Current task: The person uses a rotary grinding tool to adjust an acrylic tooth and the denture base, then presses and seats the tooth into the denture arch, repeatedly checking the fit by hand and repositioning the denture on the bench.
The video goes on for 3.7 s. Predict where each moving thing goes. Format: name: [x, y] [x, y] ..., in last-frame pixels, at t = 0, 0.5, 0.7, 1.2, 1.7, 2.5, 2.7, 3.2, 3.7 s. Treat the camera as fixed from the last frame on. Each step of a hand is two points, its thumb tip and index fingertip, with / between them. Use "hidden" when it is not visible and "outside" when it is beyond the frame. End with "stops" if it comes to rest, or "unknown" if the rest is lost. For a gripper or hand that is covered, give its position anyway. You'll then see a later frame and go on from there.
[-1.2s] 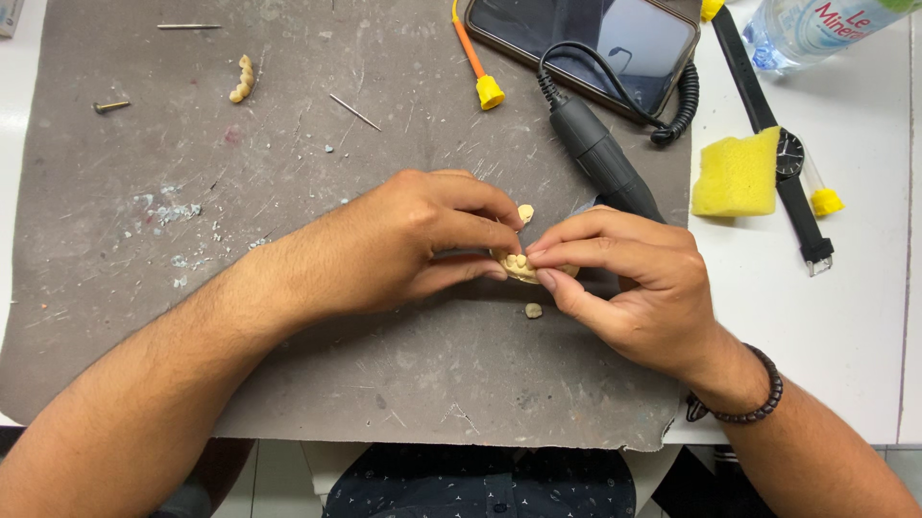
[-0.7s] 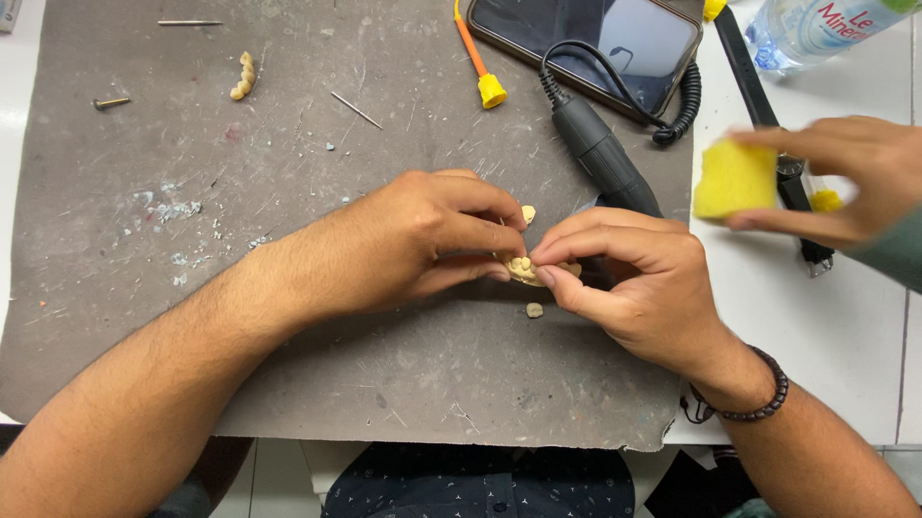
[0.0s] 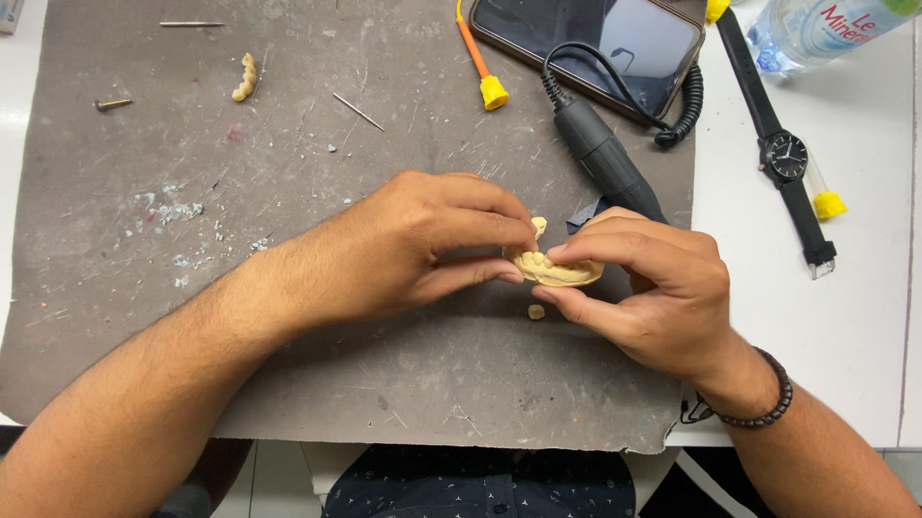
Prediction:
yellowish denture arch model: [547, 265] [548, 266] [550, 267] [549, 274] [553, 276] [550, 230] stops
left hand: [510, 281]/[534, 246] [511, 284]/[535, 248] [511, 286]/[535, 247] [513, 291]/[538, 255] [513, 292]/[539, 259] [529, 300]/[546, 266] [520, 302]/[541, 276] stops
right hand: [544, 293]/[558, 251] [544, 296]/[556, 248] [547, 298]/[565, 237] [546, 306]/[558, 261] [547, 304]/[562, 261] [554, 302]/[583, 275] [555, 299]/[575, 279] stops

